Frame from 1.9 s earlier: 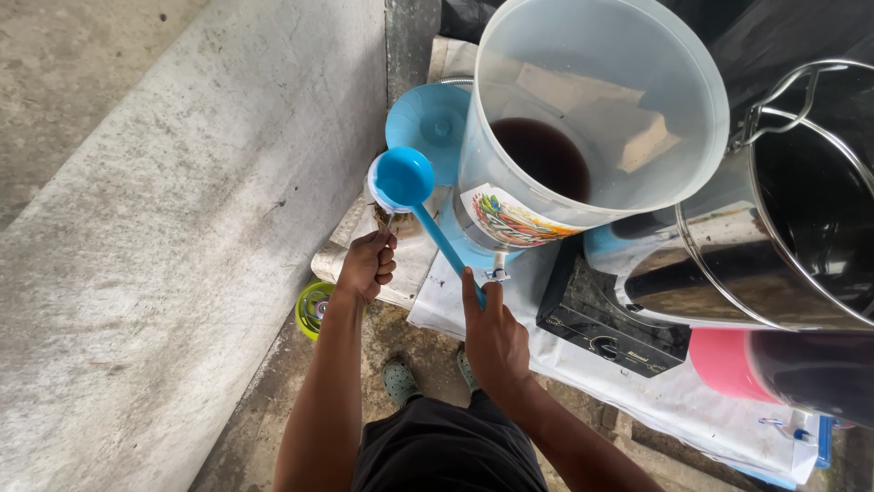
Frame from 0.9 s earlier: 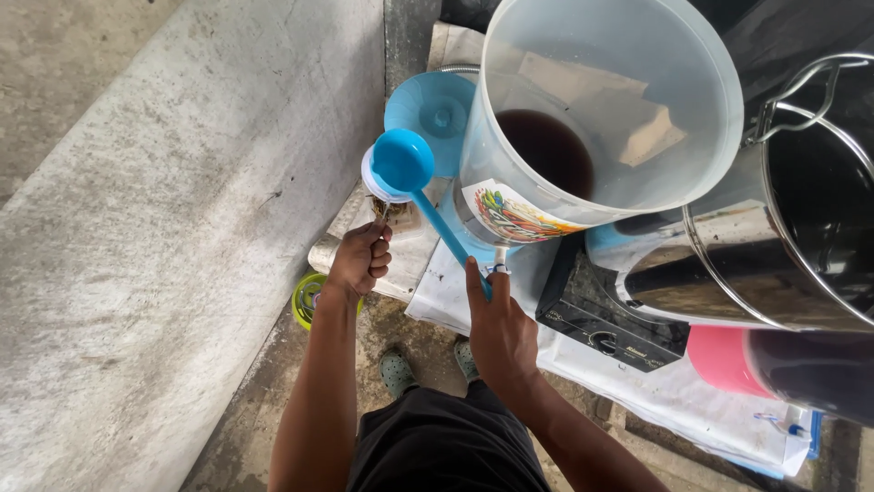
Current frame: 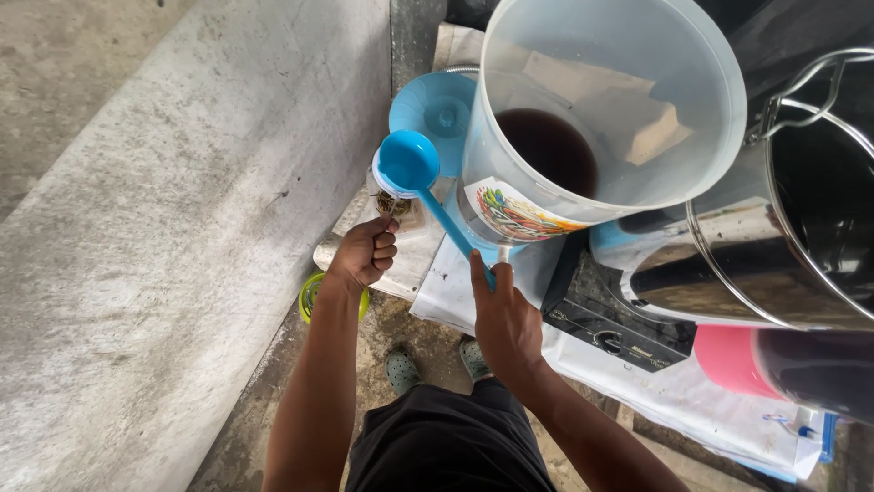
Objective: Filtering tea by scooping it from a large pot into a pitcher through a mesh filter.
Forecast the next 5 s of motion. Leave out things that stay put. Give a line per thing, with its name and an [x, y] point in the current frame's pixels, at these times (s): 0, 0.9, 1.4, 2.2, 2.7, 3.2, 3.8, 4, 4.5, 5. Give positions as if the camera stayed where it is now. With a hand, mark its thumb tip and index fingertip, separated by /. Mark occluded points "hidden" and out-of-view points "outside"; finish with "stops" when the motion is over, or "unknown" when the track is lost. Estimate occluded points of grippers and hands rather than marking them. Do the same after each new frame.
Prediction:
blue plastic ladle: [419, 187] [421, 190] [433, 189] [429, 208] [435, 184] [441, 243] [432, 237] [428, 230] [425, 218] [416, 217]
white mesh filter with wire handle: [386, 183] [385, 189] [387, 187] [386, 195] [391, 187] [378, 171] [368, 174] stops
left hand: [386, 214]/[392, 228] [385, 219]/[396, 228] [385, 220]/[395, 230] [392, 225]/[400, 237] [382, 222]/[390, 233] [364, 220]/[367, 227] [350, 224]/[352, 232] [345, 225]/[348, 233] [346, 222]/[352, 228] [332, 222]/[338, 235]
right hand: [484, 293]/[475, 259] [492, 300]/[480, 265] [514, 313]/[496, 272] [506, 308]/[486, 275] [515, 317]/[497, 276] [492, 370]/[492, 340] [458, 336]/[448, 348] [435, 339]/[430, 350] [431, 319]/[415, 322] [425, 301]/[415, 302]

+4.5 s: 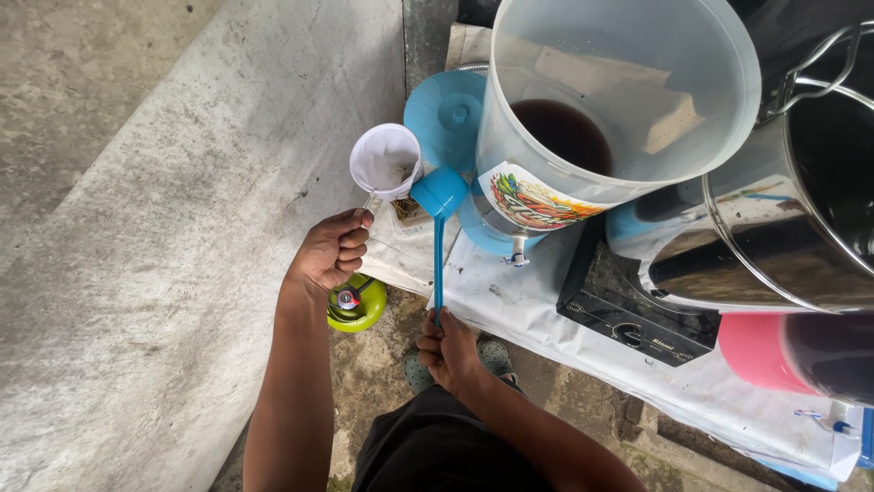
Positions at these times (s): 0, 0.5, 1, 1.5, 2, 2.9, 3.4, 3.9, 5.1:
blue plastic ladle: [440, 212] [431, 211] [437, 203] [439, 159] [414, 169] [445, 190] [443, 190] [437, 193] outside
white mesh filter with wire handle: [384, 163] [382, 164] [365, 187] [383, 192] [403, 224] [405, 188] [378, 159] [372, 173] outside
left hand: [363, 215]/[369, 221] [349, 215]/[355, 227] [330, 234]/[336, 248] [340, 228]/[343, 243] [352, 235]/[361, 243] [335, 202]/[354, 208] [327, 203]/[341, 212] [352, 234]/[365, 239] [771, 86]/[803, 117]
right hand: [447, 311]/[431, 314] [441, 294]/[431, 295] [443, 289]/[440, 288] [461, 273]/[446, 281] [473, 269]/[451, 278] [482, 282]/[465, 289] [476, 289]/[454, 292] [479, 302]/[469, 304] [835, 272]/[812, 313]

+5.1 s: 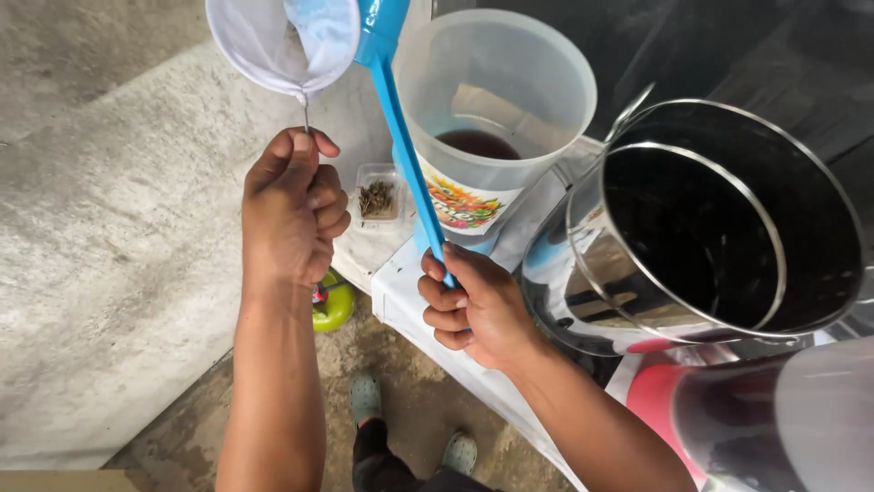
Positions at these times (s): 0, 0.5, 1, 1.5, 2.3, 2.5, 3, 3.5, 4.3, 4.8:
blue plastic ladle: [380, 57] [510, 32] [538, 36] [585, 65] [588, 172] [575, 182] [562, 196] [560, 201] [570, 206] [583, 190]
white mesh filter with wire handle: [287, 34] [431, 7] [460, 19] [520, 48] [533, 193] [538, 204] [512, 231] [496, 222] [521, 195] [529, 152]
left hand: [302, 134]/[331, 148] [423, 96]/[452, 114] [451, 111]/[479, 125] [492, 137]/[516, 155] [507, 192]/[497, 207] [489, 200]/[495, 205] [490, 198]/[494, 210] [495, 177]/[491, 191] [494, 204]/[479, 218] [494, 193]/[487, 168]
right hand: [438, 244]/[436, 274] [540, 217]/[538, 244] [575, 198]/[576, 233] [616, 208]/[625, 245] [649, 226]/[662, 227] [619, 217]/[640, 219] [635, 218]/[628, 218] [610, 205]/[603, 215] [616, 226]/[602, 238] [648, 215]/[633, 226]

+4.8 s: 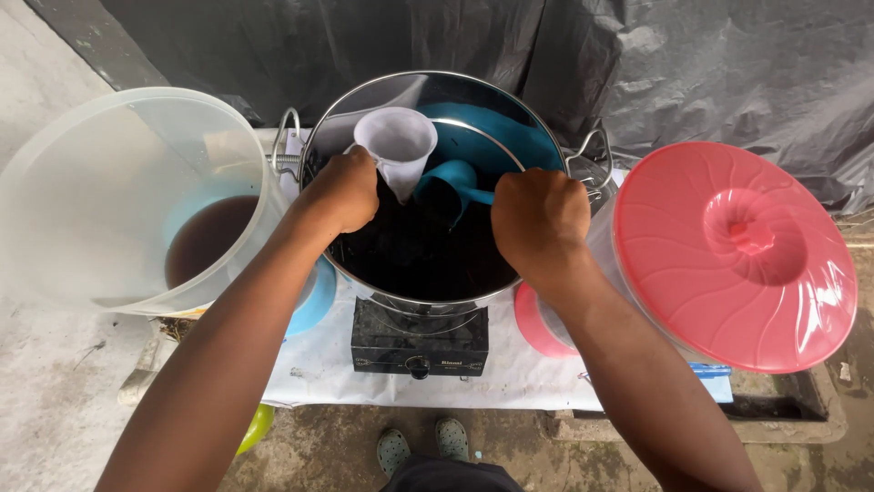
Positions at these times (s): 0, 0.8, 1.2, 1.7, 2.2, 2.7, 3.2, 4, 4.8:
blue plastic ladle: [457, 191] [470, 161] [469, 172] [463, 173] [446, 182] [422, 179] [403, 198] [378, 219] [411, 223]
white mesh filter with wire handle: [396, 146] [369, 178] [365, 148] [374, 140] [390, 151] [324, 91] [60, 124] [133, 201] [151, 179]
left hand: [367, 205]/[353, 175] [325, 215]/[332, 193] [303, 203]/[313, 166] [299, 206]/[319, 166] [322, 205]/[340, 171] [200, 211]/[227, 151] outside [106, 277]/[104, 247] [145, 244]/[129, 238]
right hand: [532, 210]/[522, 222] [568, 189]/[598, 211] [567, 206]/[578, 217] [548, 217]/[552, 224] [512, 213]/[526, 224] [502, 202]/[510, 216] [491, 217]/[484, 227] [458, 214]/[463, 223] [463, 212]/[465, 214]

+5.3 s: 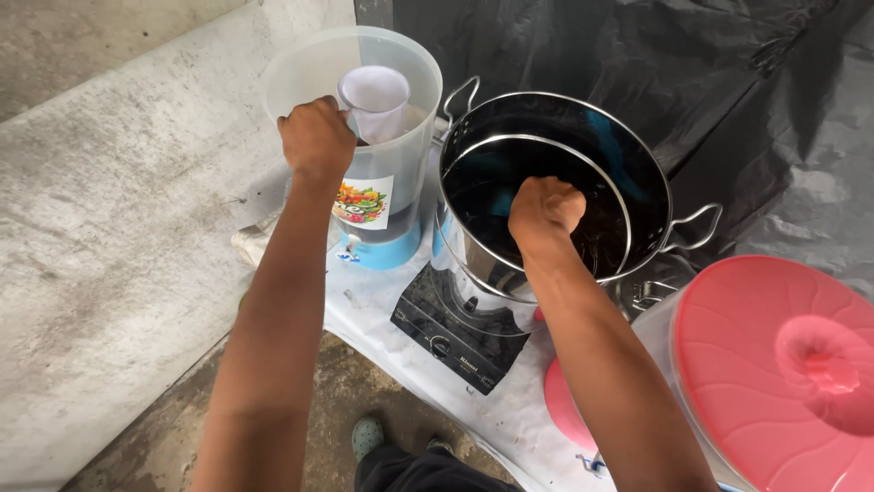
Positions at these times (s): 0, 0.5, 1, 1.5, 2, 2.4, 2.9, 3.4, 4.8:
blue plastic ladle: [501, 206] [496, 203] [519, 212] [530, 240] [504, 240] [503, 223] [531, 234] [512, 247] hidden
white mesh filter with wire handle: [374, 100] [366, 95] [364, 100] [360, 98] [357, 97] [357, 98] [354, 98] stops
left hand: [338, 115]/[334, 125] [328, 114]/[330, 123] [334, 115]/[327, 120] [333, 115]/[325, 117] [329, 116]/[325, 120] [329, 119]/[326, 120] [327, 119]/[325, 121] [323, 117]/[319, 120] [321, 116]/[317, 118]
right hand: [536, 218]/[534, 227] [532, 216]/[535, 224] [561, 222]/[560, 216] [545, 227]/[557, 225] [548, 224]/[552, 222] [551, 214]/[552, 214] [564, 227]/[560, 225] [542, 216]/[537, 222] [537, 219]/[534, 224]

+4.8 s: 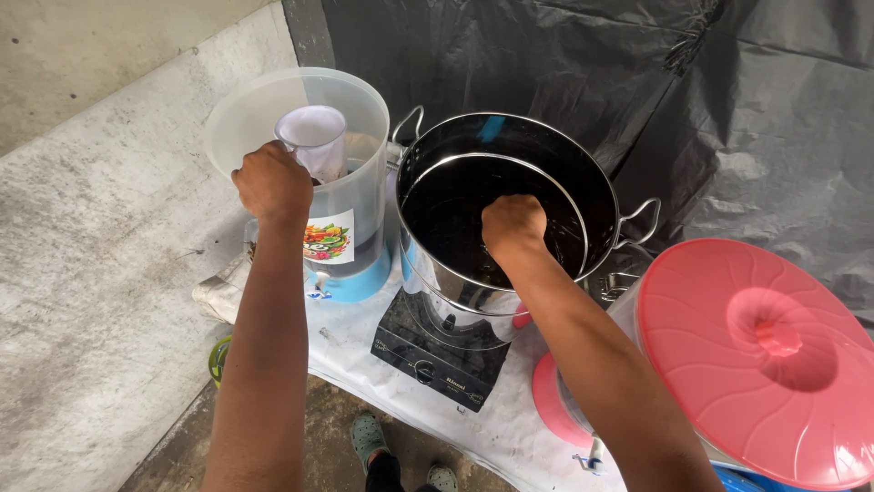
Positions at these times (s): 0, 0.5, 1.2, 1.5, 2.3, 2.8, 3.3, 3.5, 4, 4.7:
blue plastic ladle: hidden [488, 233] hidden hidden [492, 231] hidden hidden hidden [460, 247] [475, 230]
right hand: [514, 234]/[511, 239] [522, 221]/[518, 228] [532, 242]/[526, 242] [534, 241]/[526, 243] [527, 228]/[524, 233] [528, 244]/[525, 243] [524, 245]/[518, 246] [517, 240]/[512, 240] [501, 227]/[498, 241] [520, 199]/[520, 216]

